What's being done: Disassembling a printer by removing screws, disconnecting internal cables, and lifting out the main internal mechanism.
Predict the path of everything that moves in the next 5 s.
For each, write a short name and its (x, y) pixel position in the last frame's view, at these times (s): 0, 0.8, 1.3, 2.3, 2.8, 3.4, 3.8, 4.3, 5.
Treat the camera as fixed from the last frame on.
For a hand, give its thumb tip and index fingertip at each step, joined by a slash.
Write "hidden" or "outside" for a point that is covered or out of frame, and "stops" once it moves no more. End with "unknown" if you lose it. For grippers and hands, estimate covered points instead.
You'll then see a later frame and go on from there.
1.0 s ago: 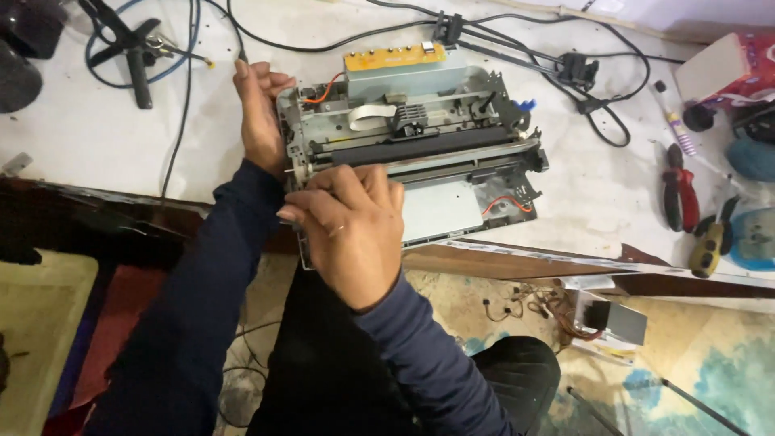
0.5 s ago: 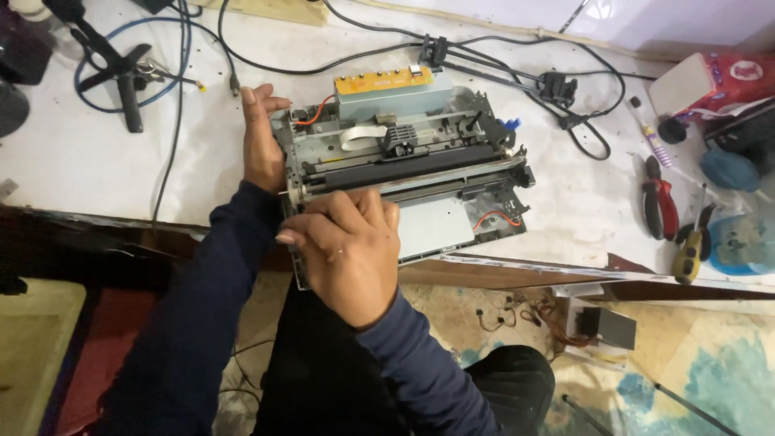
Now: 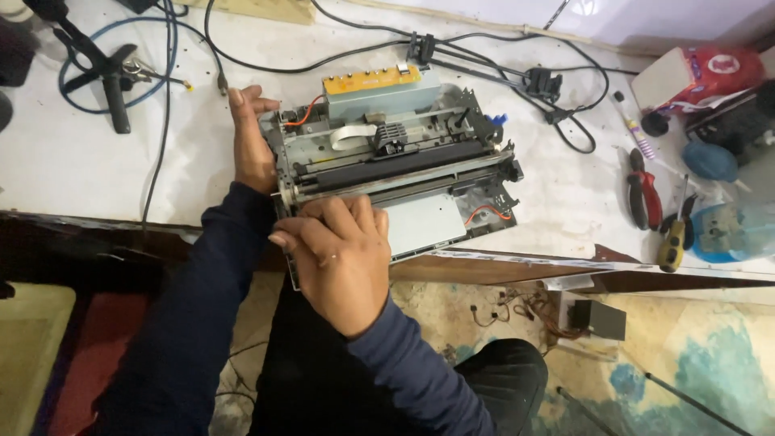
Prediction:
open grey printer with internal mechanism: (390, 170) (398, 176) (394, 194) (400, 197) (372, 193) (370, 192) (368, 190) (381, 193) (404, 199)
left hand: (231, 105)/(258, 90) (234, 86)/(264, 77) (270, 48)/(315, 60) (291, 59)/(336, 72) (299, 61)/(339, 71) (298, 63)/(337, 74) (290, 60)/(334, 72) (290, 52)/(334, 66) (297, 54)/(334, 65)
right hand: (277, 236)/(281, 223) (565, 207)/(517, 212) (518, 316)/(490, 296) (496, 294)/(491, 276) (512, 272)/(508, 243) (515, 268)/(512, 245) (514, 265)/(510, 243) (509, 269)/(513, 249) (508, 271)/(506, 249)

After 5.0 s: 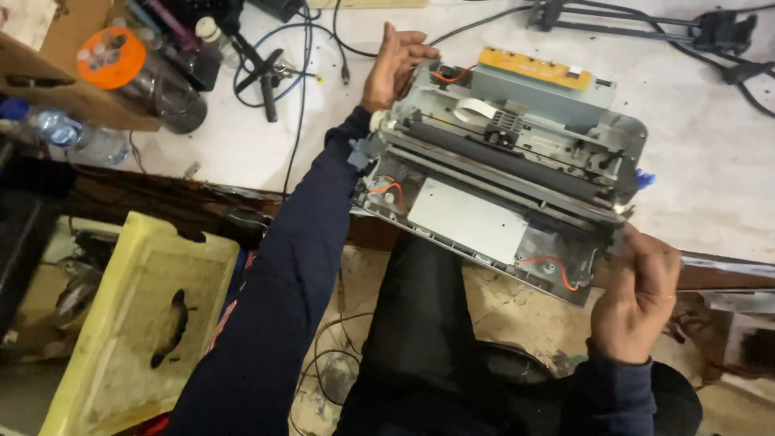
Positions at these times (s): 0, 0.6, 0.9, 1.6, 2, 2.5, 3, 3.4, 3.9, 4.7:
open grey printer with internal mechanism: (500, 173) (505, 173) (501, 165) (493, 172) (493, 173) (495, 172) (492, 171) (490, 179) (531, 170) (610, 246)
left hand: (383, 31)/(425, 36) (388, 29)/(431, 35) (387, 18)/(432, 23) (383, 18)/(430, 24) (382, 20)/(427, 26) (384, 21)/(429, 26) (370, 17)/(415, 16) (274, 168)/(316, 133) (390, 318)/(366, 246) (435, 350)/(427, 295)
right hand: (622, 260)/(620, 232) (630, 286)/(665, 257) (609, 318)/(611, 285) (567, 318)/(590, 287) (564, 316)/(588, 286) (571, 316)/(591, 288) (574, 312)/(600, 270) (581, 321)/(597, 271) (672, 295)/(699, 267) (575, 411)/(569, 385)

